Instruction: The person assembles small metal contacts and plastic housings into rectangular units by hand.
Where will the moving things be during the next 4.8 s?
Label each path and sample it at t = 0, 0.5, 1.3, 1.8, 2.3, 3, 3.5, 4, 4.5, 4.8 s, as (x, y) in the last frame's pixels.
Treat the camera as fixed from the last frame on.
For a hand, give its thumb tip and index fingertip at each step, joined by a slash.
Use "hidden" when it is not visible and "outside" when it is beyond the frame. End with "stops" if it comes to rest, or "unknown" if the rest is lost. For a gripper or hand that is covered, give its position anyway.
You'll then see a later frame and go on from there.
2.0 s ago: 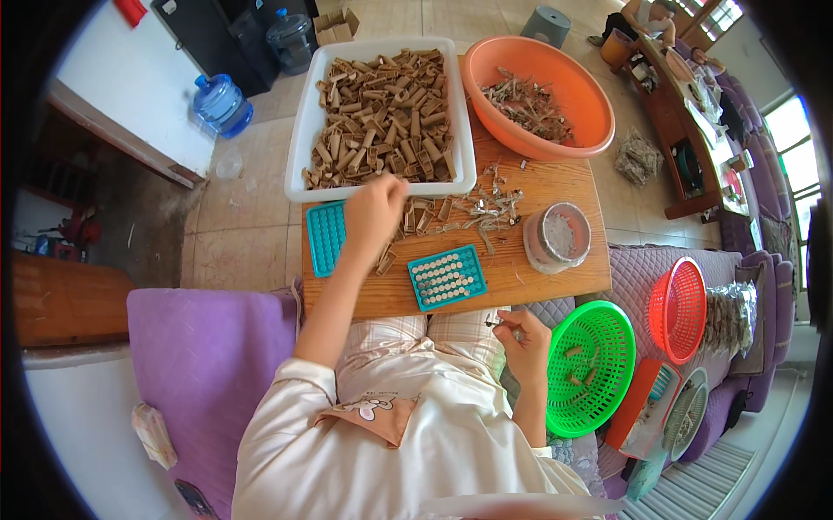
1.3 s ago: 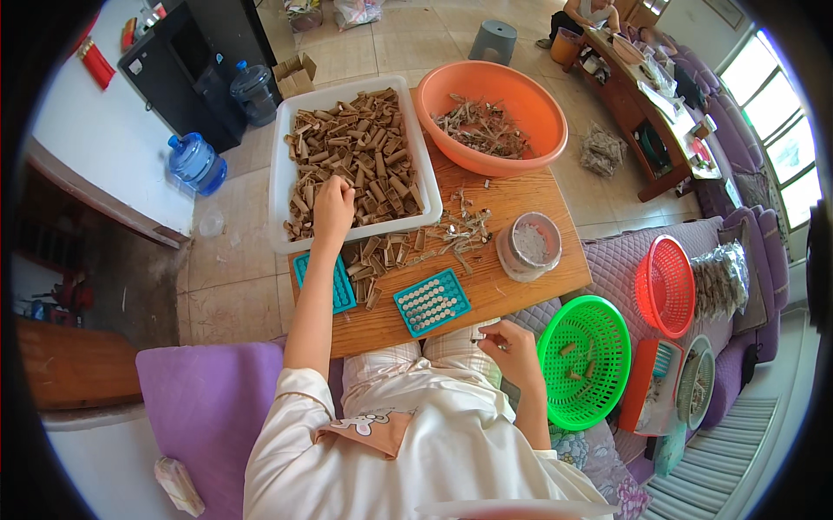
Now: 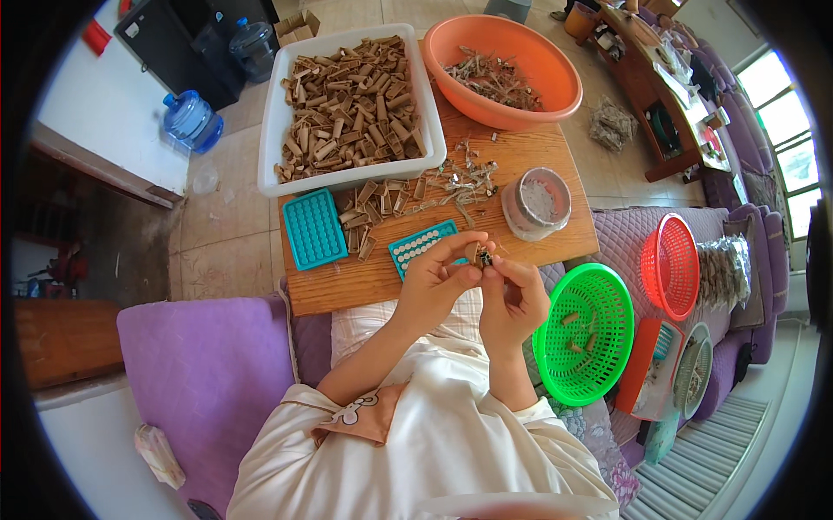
brown plastic housing half: (480, 252) (482, 264) (460, 269) (436, 275) (301, 266) hidden hidden (236, 251) (379, 271) (394, 273)
small metal contact assembly: (485, 260) (488, 272) (462, 269) (432, 270) hidden hidden hidden hidden hidden (392, 266)
small wooden table: (437, 208) (437, 208) (437, 208) (437, 208) (437, 208) (426, 183) (426, 194) (427, 209) stops
left hand: (479, 271)/(482, 235) (484, 282)/(490, 248) (461, 271)/(470, 257) (426, 269)/(436, 251) (293, 268)/(291, 250) (289, 249)/(297, 249) (285, 262)/(295, 263) (238, 246)/(235, 239) (370, 266)/(379, 247) (391, 268)/(398, 255)
right hand: (487, 267)/(497, 263) (491, 282)/(501, 279) (469, 290)/(470, 281) (457, 289)/(465, 272) (570, 229)/(569, 222) (590, 211)/(588, 222) (593, 223)/(591, 234) (634, 238)/(630, 229) (518, 251)/(520, 235) (444, 252)/(444, 240)

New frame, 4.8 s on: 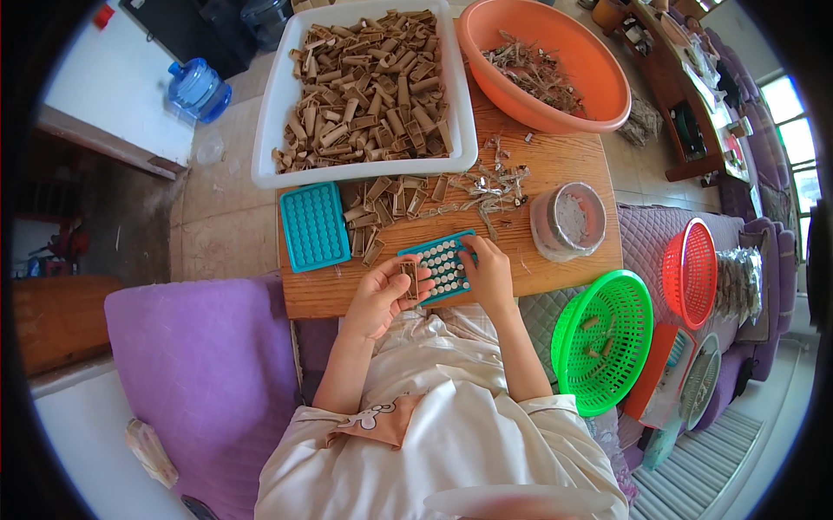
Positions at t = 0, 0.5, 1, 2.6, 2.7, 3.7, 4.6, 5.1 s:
brown plastic housing half: (410, 278) (413, 279) (420, 286) (419, 285) (420, 284) (416, 312) (376, 251) (411, 258)
small metal contact assembly: (409, 270) (412, 272) (420, 276) (419, 274) (420, 274) hidden (375, 246) (411, 254)
left hand: (408, 274)/(415, 257) (413, 279)/(417, 259) (420, 278)/(429, 265) (419, 279)/(425, 266) (420, 280)/(425, 265) (416, 316)/(422, 302) (380, 250)/(378, 234) (420, 256)/(415, 241)
right hand: (464, 253)/(465, 240) (443, 265)/(444, 255) (459, 245)/(457, 233) (458, 251)/(450, 239) (458, 250)/(449, 238) (424, 300)/(411, 280) (401, 263)/(409, 239) (417, 262)/(428, 242)

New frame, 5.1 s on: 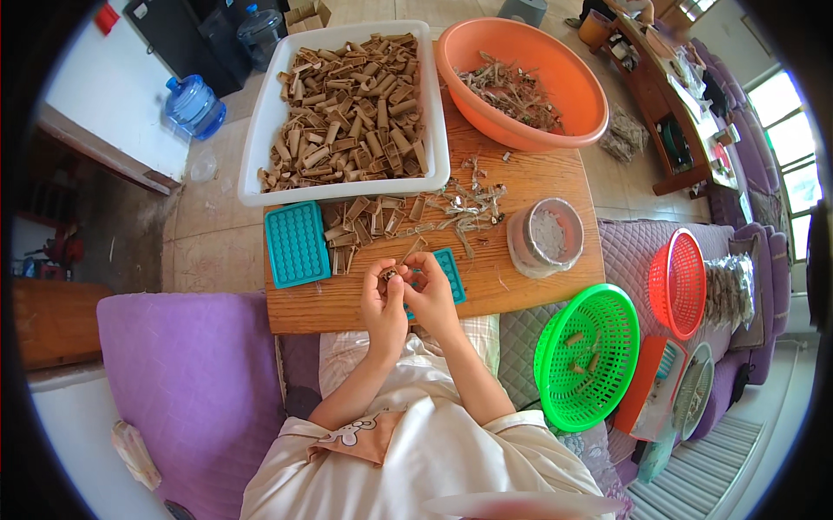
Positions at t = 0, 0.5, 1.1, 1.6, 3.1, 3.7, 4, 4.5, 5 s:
brown plastic housing half: (388, 278) (395, 277) (402, 257) (414, 259) (368, 275) (425, 302) (430, 306) (431, 307) (444, 315)
small metal contact assembly: (388, 274) (392, 263) (398, 249) hidden hidden hidden hidden hidden hidden
brown plastic housing cover: hidden (435, 274) (430, 267) (425, 264) (372, 277) (429, 302) (433, 306) (433, 308) (447, 316)
left hand: (397, 276)/(392, 261) (391, 264)/(393, 250) (389, 252)/(396, 229) (418, 269)/(414, 242) (354, 267)/(380, 257) (411, 287)/(435, 280) (422, 293)/(442, 288) (426, 294)/(444, 288) (440, 296)/(454, 296)
right hand: (395, 282)/(406, 263) (421, 280)/(434, 262) (438, 280)/(443, 260) (431, 280)/(436, 267) (549, 213)/(547, 211) (455, 290)/(445, 280) (459, 296)/(455, 286) (451, 303)/(449, 296) (466, 308)/(452, 294)

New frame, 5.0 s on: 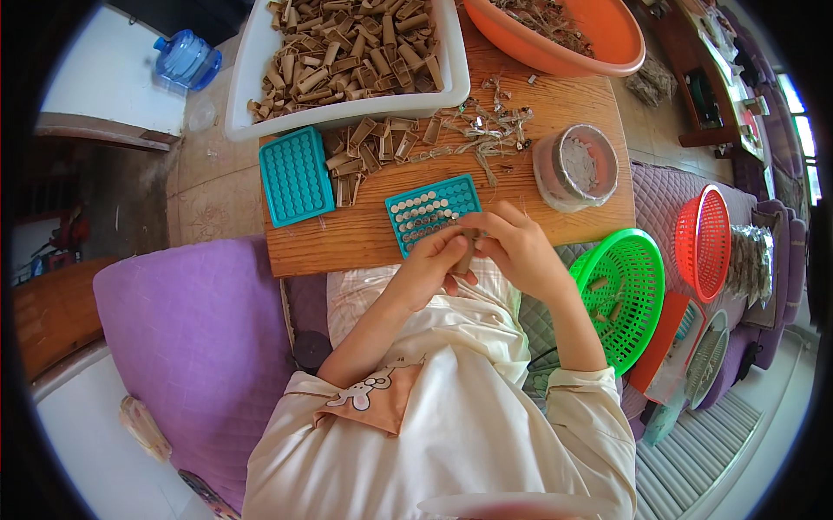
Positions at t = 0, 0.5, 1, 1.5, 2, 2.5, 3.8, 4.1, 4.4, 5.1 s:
brown plastic housing half: (463, 251) (638, 278) hidden hidden hidden hidden hidden hidden hidden hidden
brown plastic housing cover: (466, 252) (640, 280) hidden hidden hidden hidden hidden hidden hidden hidden
small metal contact assembly: hidden hidden hidden hidden (531, 255) (456, 236) (491, 228) (487, 217) (491, 220) (489, 209)
brown plastic housing half: hidden hidden hidden hidden hidden hidden hidden hidden (410, 67) (480, 198)
left hand: (458, 229)/(474, 229) (482, 147)/(473, 126) (483, 128)/(483, 123) (531, 99)/(529, 91) (539, 278)/(548, 246) (463, 256)/(464, 227) (463, 209)/(464, 182) (389, 56)/(393, 47) (405, 71)/(406, 61) (473, 205)/(474, 183)
right hand: (488, 243)/(473, 227) (626, 280)/(633, 274) (601, 297)/(615, 292) (644, 279)/(656, 274) (577, 221)/(569, 201) (477, 251)/(470, 228) (492, 230)/(494, 221) (493, 232)/(496, 217) (496, 231)/(497, 221) (485, 221)/(497, 209)

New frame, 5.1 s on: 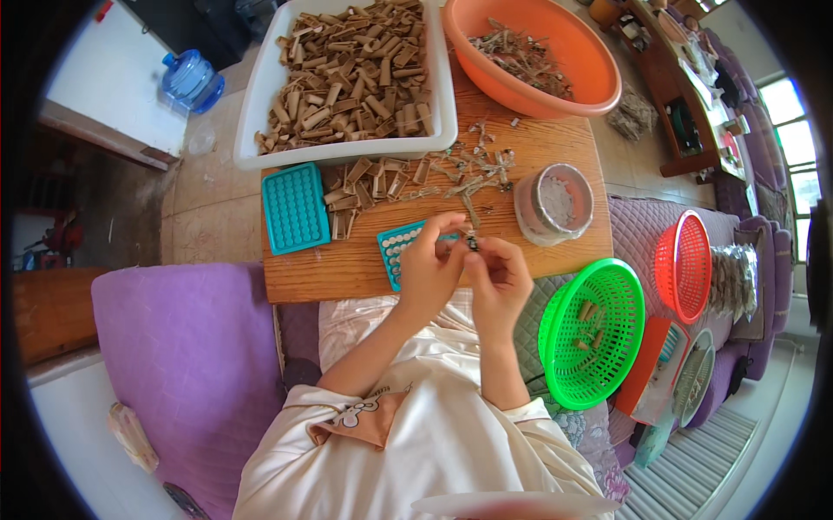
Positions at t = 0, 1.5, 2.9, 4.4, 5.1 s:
small metal contact assembly: (472, 243) (458, 259) (422, 234) (389, 248) (408, 259)
brown plastic housing half: (465, 234) (454, 249) (428, 242) (391, 259) (408, 271)
left hand: (458, 240)/(459, 220) (454, 269)/(452, 230) (411, 237)/(424, 218) (389, 254)/(392, 234) (408, 262)/(418, 249)
right hand: (468, 254)/(480, 243) (465, 268)/(469, 266) (451, 263)/(456, 241) stops

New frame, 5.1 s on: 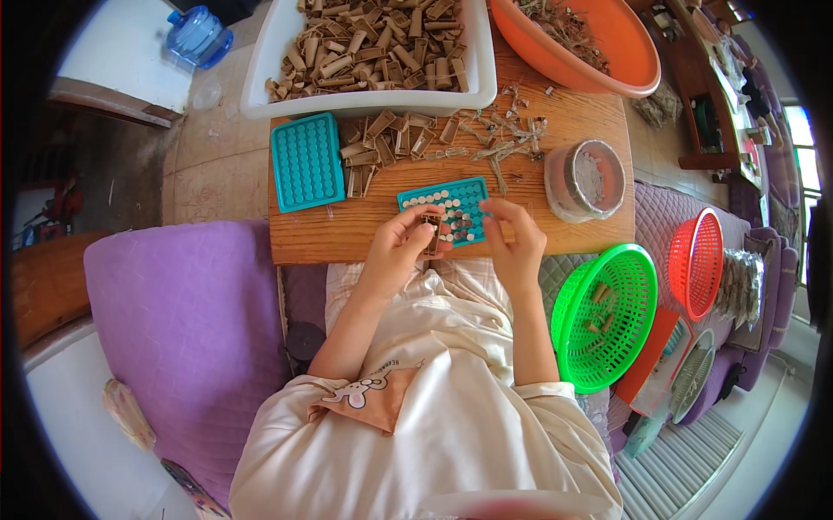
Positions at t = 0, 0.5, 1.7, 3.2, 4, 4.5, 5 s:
small metal contact assembly: (431, 222) (431, 221) (445, 239) (388, 217) (434, 208) hidden hidden
brown plastic housing half: (429, 235) (431, 234) (443, 251) (388, 230) (438, 221) (454, 226) (471, 236)
brown plastic housing cover: hidden hidden hidden hidden (478, 189) (466, 228) (480, 235)
left hand: (431, 226)/(441, 212) (432, 225)/(439, 209) (445, 243)/(455, 231) (392, 217)/(401, 208) (425, 212)/(437, 189) (457, 237)/(457, 201) (479, 251)/(479, 215)
right hand: (481, 226)/(484, 212) (473, 215)/(475, 206) (468, 241)/(472, 235) (425, 163)/(426, 145) (472, 207)/(481, 185) (467, 249)/(477, 227) (469, 253)/(483, 237)

